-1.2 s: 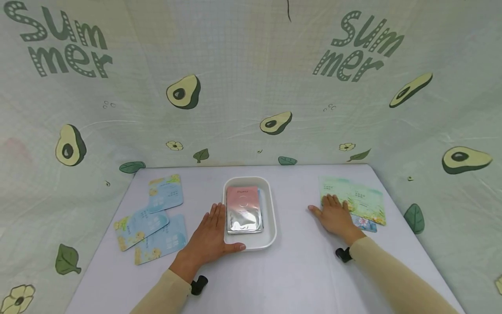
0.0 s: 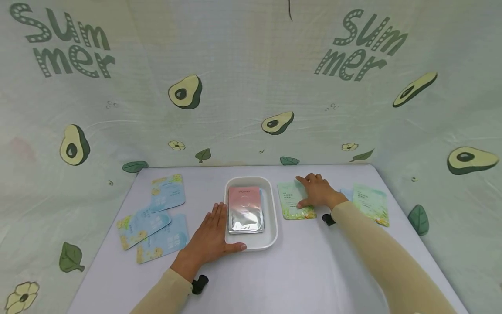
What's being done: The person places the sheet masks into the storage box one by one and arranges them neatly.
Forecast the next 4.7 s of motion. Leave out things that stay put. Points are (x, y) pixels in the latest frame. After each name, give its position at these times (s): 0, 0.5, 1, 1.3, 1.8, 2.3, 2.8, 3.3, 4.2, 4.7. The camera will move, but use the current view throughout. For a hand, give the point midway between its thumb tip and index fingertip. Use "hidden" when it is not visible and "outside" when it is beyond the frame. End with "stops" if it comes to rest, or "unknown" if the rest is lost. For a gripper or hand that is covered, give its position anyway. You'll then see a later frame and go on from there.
green floral sheet mask packet: (296, 201) (296, 201) (296, 201) (296, 201) (294, 200) (296, 198) (296, 185) (274, 190) (246, 205) (246, 207)
right hand: (299, 193) (300, 196) (301, 198) (300, 197) (301, 193) (305, 190) (308, 178) (285, 183) (253, 196) (255, 197)

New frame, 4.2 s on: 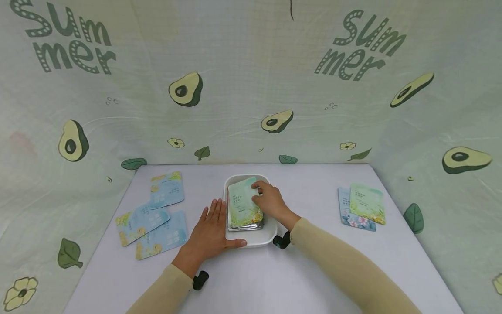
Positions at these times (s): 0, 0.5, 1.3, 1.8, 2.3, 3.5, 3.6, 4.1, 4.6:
green floral sheet mask packet: (367, 203) (367, 203) (367, 203) (367, 203) (366, 201) (297, 197) stops
right hand: (252, 194) (254, 195) (291, 192) (352, 204) (361, 210) (291, 214) (289, 215) (301, 194) (301, 195)

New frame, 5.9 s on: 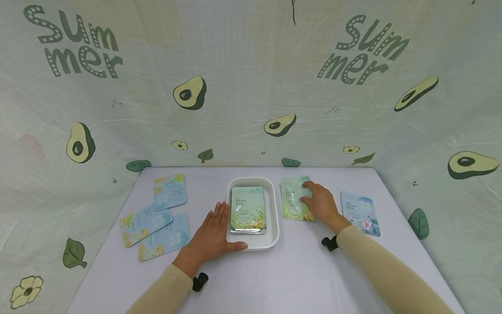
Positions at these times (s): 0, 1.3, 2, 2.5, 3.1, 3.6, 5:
green floral sheet mask packet: (297, 198) (283, 185) (250, 201) (248, 205) stops
blue sheet mask packet with pink flowers: (361, 213) (361, 213) (361, 213) (361, 213) (361, 213) (361, 213) (296, 201)
right hand: (305, 193) (295, 176) (258, 192) (255, 195) (271, 190) (333, 208) (296, 204)

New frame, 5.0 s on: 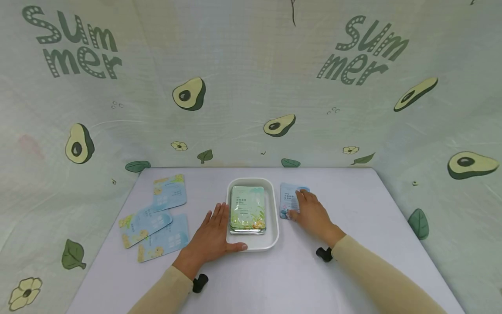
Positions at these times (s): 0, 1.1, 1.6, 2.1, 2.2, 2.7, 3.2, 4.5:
blue sheet mask packet with pink flowers: (296, 201) (296, 201) (296, 201) (292, 204) (294, 203) (296, 194) (293, 186) (247, 201)
right hand: (296, 204) (302, 200) (303, 203) (301, 198) (302, 196) (307, 187) (304, 178) (255, 191)

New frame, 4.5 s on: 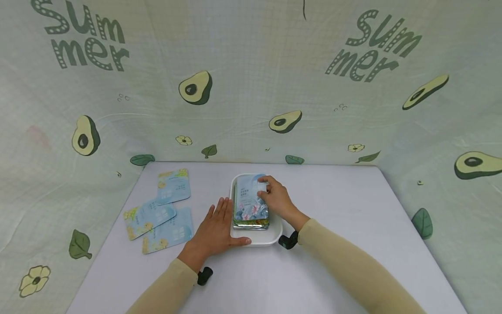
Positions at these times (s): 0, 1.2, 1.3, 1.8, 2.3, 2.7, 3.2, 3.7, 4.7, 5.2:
light blue sheet mask packet with yellow flowers: (173, 187) (173, 187) (173, 187) (173, 187) (173, 187) (173, 187) (174, 186) (189, 189) (205, 192) (210, 196)
right hand: (259, 187) (276, 192) (278, 197) (274, 220) (272, 226) (271, 226) unknown

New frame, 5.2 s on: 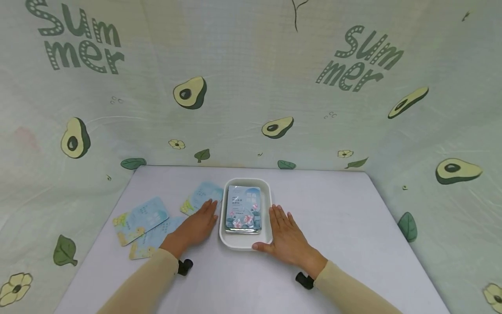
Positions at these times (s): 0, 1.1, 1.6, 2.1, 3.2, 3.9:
left hand: (215, 212) (206, 199) (203, 202) (196, 195) (202, 192) (194, 193)

